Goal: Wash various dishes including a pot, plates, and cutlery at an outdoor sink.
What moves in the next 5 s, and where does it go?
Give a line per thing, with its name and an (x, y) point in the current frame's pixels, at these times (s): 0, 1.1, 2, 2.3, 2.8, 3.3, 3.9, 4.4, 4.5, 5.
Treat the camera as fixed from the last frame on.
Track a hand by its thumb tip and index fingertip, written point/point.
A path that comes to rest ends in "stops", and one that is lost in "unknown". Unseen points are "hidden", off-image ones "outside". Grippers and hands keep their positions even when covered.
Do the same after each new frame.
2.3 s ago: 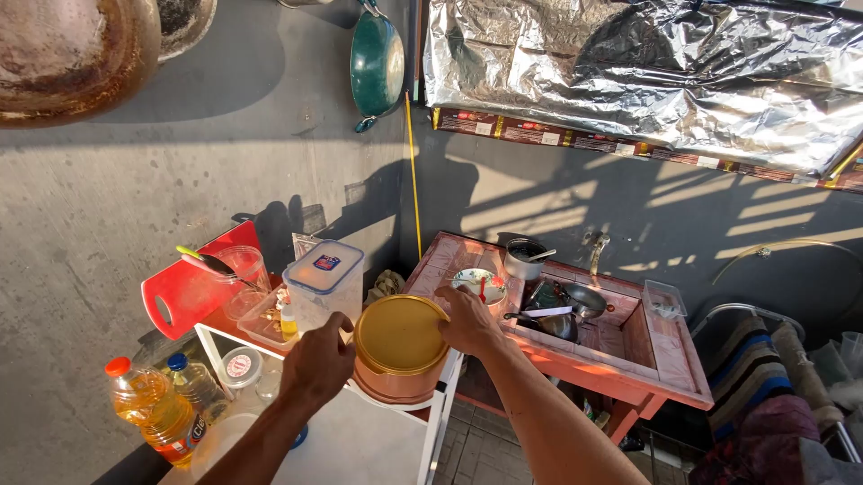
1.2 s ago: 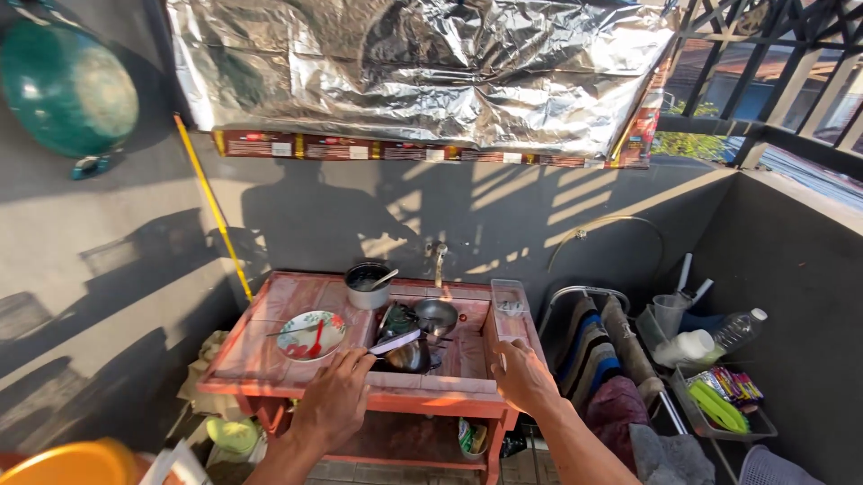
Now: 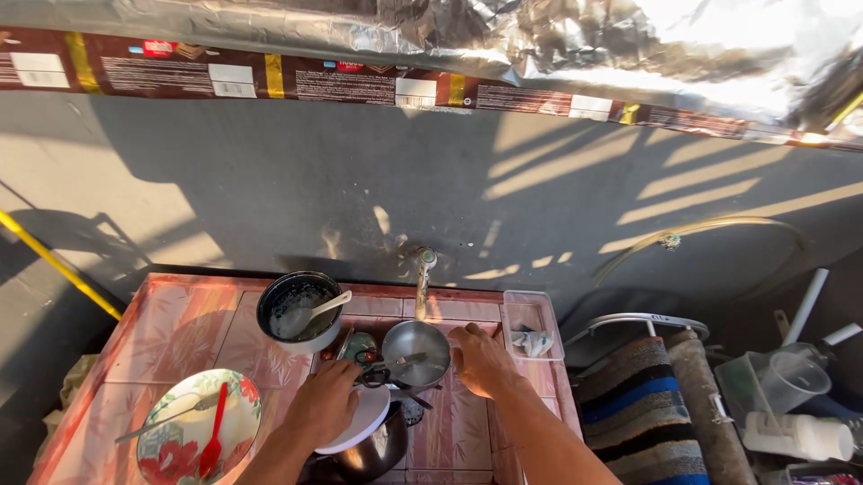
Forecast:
clear bottle of green dish soap: hidden hidden (787, 352) (787, 352) (787, 352) (777, 357) (807, 301) (645, 270) (623, 268) (615, 295)
black bottle cap: hidden hidden (816, 341) (816, 341) (814, 345) (811, 348) (824, 263) (611, 252) (585, 257) (534, 266)
left hand: (355, 397)/(356, 372) (441, 351)/(447, 344) (644, 357)/(656, 340) (670, 351)/(684, 335) (770, 344)/(820, 344) (800, 352)/(817, 340) (829, 280)/(820, 263) (626, 239)/(600, 265) (595, 238)/(578, 266) (534, 285)/(530, 264)
right hand: (454, 352)/(452, 338) (536, 341)/(539, 329) (811, 426)/(818, 426) (843, 362)/(861, 369) (821, 392)/(822, 379) (823, 393)/(816, 384) (786, 325)/(824, 286) (650, 293)/(661, 245) (635, 292)/(640, 242) (624, 318)/(610, 272)

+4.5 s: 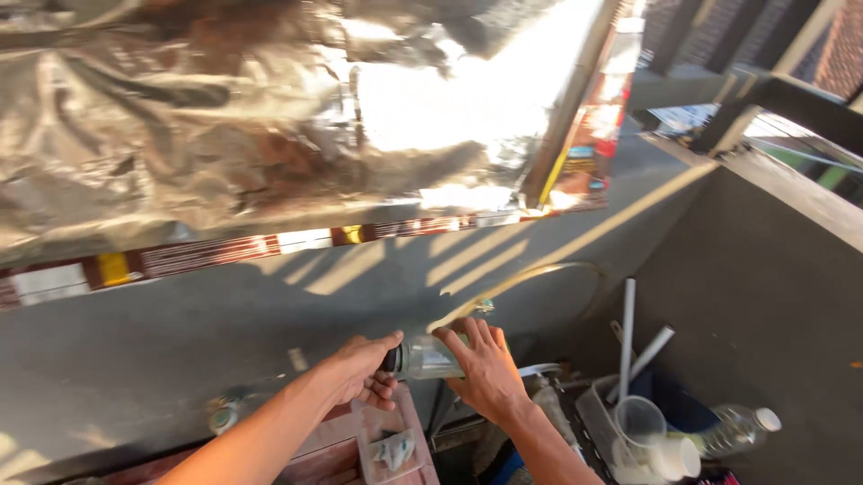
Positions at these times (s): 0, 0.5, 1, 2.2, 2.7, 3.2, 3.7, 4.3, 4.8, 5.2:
clear bottle of green dish soap: (434, 357) (445, 378) (438, 371) (421, 368) (412, 378) (391, 394) outside outside outside outside
black bottle cap: (391, 358) (329, 395) (290, 403) (250, 413) (238, 428) (241, 438) (234, 434) (231, 444) (235, 464) (244, 460)
water tap: (224, 416) (224, 416) hidden hidden hidden (224, 417) (212, 422) stops
left hand: (399, 331)/(391, 367) (335, 419)/(330, 389) (295, 422)/(299, 393) (263, 427)/(252, 415) (251, 444)/(242, 433) (255, 449)/(246, 437) (257, 439)/(240, 446) (250, 458)/(243, 432) (244, 482)/(239, 444) (256, 476)/(250, 439)
right hand: (449, 384)/(436, 331) (459, 402)/(432, 356) (442, 375)/(410, 357) (442, 378)/(405, 351) (435, 393)/(401, 360) (412, 417)/(387, 372) outside/(320, 477) outside/(307, 482) outside outside

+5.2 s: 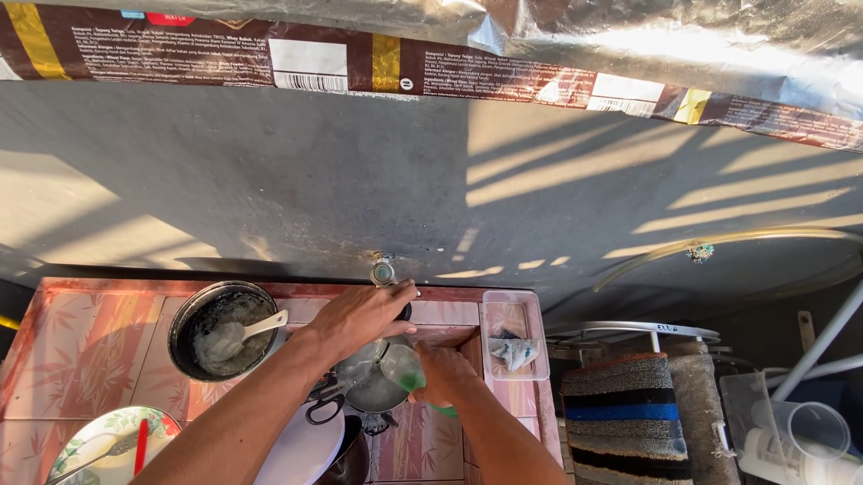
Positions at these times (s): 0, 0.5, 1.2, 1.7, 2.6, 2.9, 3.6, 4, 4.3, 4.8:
clear bottle of green dish soap: (406, 369) (452, 325) (552, 312) (574, 319) (587, 309) (580, 316) (600, 337) (604, 353) (595, 351) (589, 350)
black bottle cap: (403, 311) (390, 296) (393, 302) (389, 303) (391, 301) (384, 306) (389, 311) (376, 319) (373, 317) (378, 310)
left hand: (411, 329)/(406, 293) (407, 318)/(395, 284) (400, 316)/(409, 285) (387, 324)/(403, 291) (389, 324)/(406, 292) (385, 325)/(401, 291) (382, 331)/(398, 298) (370, 335)/(384, 308) (369, 333)/(382, 307) (375, 327)/(386, 295)
right hand: (412, 404)/(423, 352) (444, 357)/(457, 303) (543, 335)/(560, 273) (574, 357)/(578, 291) (580, 334)/(588, 273) (574, 335)/(585, 271) (590, 367)/(600, 298) (599, 383)/(601, 317) (596, 385)/(595, 321) (592, 385)/(591, 321)

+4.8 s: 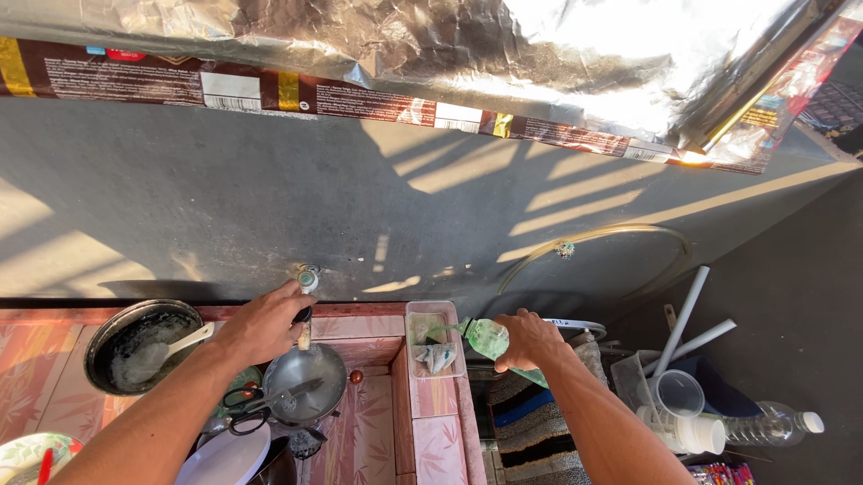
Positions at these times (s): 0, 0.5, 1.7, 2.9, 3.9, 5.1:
clear bottle of green dish soap: (495, 344) (492, 339) (453, 313) (544, 369) (724, 347) (674, 382)
black bottle cap: (302, 314) (357, 293) (422, 287) (533, 345) (778, 352) (700, 382)
left hand: (299, 328)/(310, 301) (363, 309)/(364, 287) (425, 297)/(425, 281) (545, 347)/(515, 348) (557, 346)/(565, 307) (345, 316)/(355, 296)
right hand: (498, 372)/(496, 319) (498, 371)/(494, 317) (453, 345)/(462, 288) (546, 401)/(559, 345) (708, 345)/(768, 348) (455, 305)/(450, 293)

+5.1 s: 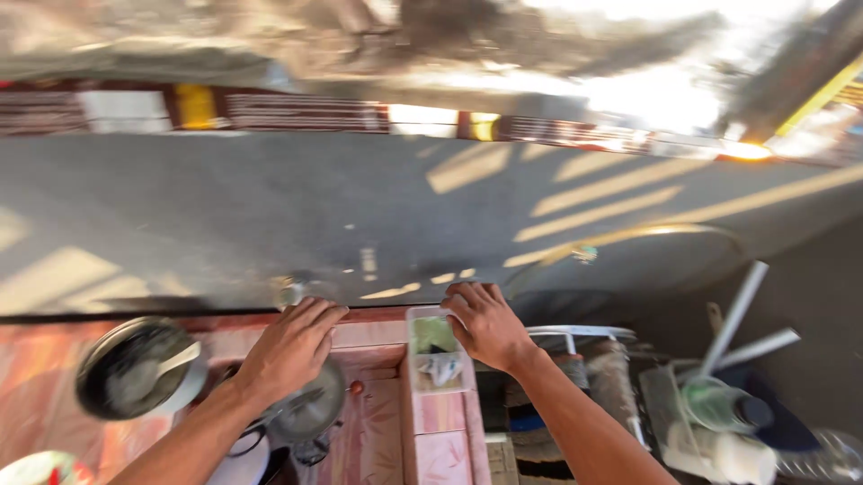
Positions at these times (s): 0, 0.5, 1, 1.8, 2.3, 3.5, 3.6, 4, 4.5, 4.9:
black-handled scissors: (274, 416) (274, 416) (282, 406) (342, 374) (368, 354) (356, 386) (358, 385) (362, 384) (359, 395) (363, 398)
small grey dishcloth: (440, 368) (440, 368) (440, 368) (440, 368) hidden (432, 364) (430, 362) (379, 364) (403, 344) (358, 371)
left hand: (328, 336)/(339, 313) (246, 436)/(263, 408) (257, 441)/(271, 392) (327, 421)/(330, 372) (350, 364)/(349, 348) (351, 391)/(353, 397) (355, 390)/(356, 396) (359, 388)/(362, 392) (353, 399)/(356, 395) (361, 397)/(364, 393)
right hand: (453, 319)/(447, 305) (355, 384)/(350, 383) (372, 377)/(369, 375) (342, 383)/(346, 389) (367, 370)/(374, 370) (451, 378)/(434, 357) (449, 379)/(434, 361) (388, 373)/(381, 363) (406, 350)/(400, 345) (368, 376)/(358, 370)

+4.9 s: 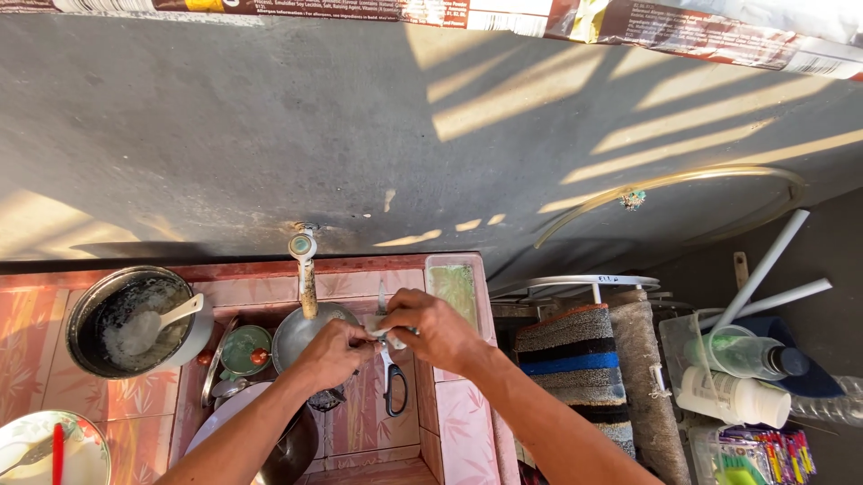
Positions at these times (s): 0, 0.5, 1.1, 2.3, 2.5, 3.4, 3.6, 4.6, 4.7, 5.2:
black-handled scissors: (386, 353) (389, 338) (394, 332) (386, 332) (374, 330) (370, 342) (374, 337) (385, 364) (381, 365) (354, 315)
small grey dishcloth: (383, 327) (437, 268) (390, 314) (389, 302) (408, 290) (449, 291) (448, 289) (354, 324) (361, 319) (397, 313)
left hand: (381, 350)/(382, 346) (381, 345)/(382, 344) (379, 324)/(386, 331) (371, 327)/(376, 342) (364, 334)/(370, 345) (364, 346)/(365, 355) (367, 343)/(370, 350) (367, 339)/(367, 354) (369, 341)/(367, 354) (344, 318)/(355, 322)
right hand: (392, 331)/(382, 325) (437, 264)/(432, 253) (390, 306)/(389, 297) (388, 293)/(388, 309) (409, 274)/(399, 281) (450, 334)/(443, 310) (453, 325)/(449, 312) (377, 331)/(367, 325) (372, 312)/(364, 306) (404, 306)/(406, 297)

